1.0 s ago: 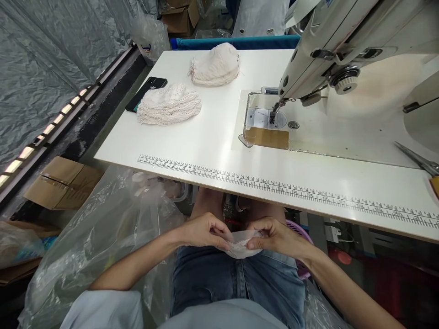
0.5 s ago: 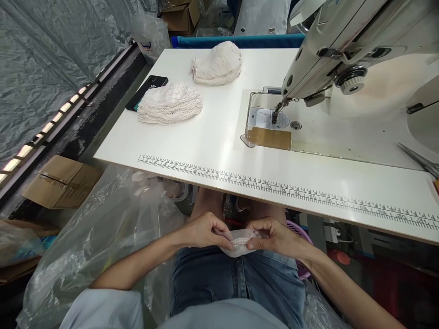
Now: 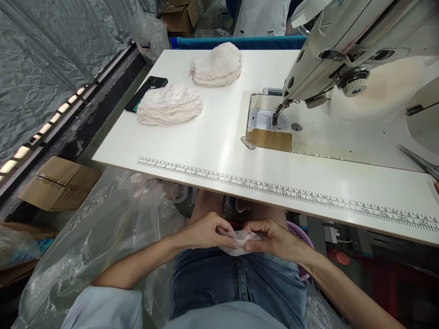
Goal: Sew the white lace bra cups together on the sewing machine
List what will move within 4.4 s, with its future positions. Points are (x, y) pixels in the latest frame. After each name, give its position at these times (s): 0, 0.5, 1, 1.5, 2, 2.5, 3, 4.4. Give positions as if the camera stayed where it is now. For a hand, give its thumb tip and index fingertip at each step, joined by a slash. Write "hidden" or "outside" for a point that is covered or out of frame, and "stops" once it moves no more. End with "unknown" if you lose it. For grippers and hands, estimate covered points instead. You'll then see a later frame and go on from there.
white lace bra cup: (238, 242) (237, 242) (238, 244) (240, 248) (239, 252) (236, 249) stops
left hand: (240, 249)/(237, 246) (239, 249)/(237, 245) (237, 249)/(232, 246) (239, 253)/(234, 251) (237, 259)/(238, 255) (237, 256)/(235, 252) (239, 253)/(232, 251) (237, 253)/(239, 249)
right hand: (243, 248)/(245, 247) (240, 246)/(243, 245) (240, 246)/(246, 249) (239, 249)/(246, 256) (247, 260)/(246, 247) (248, 249)/(251, 252) (248, 244)/(250, 251) (243, 240)/(245, 248)

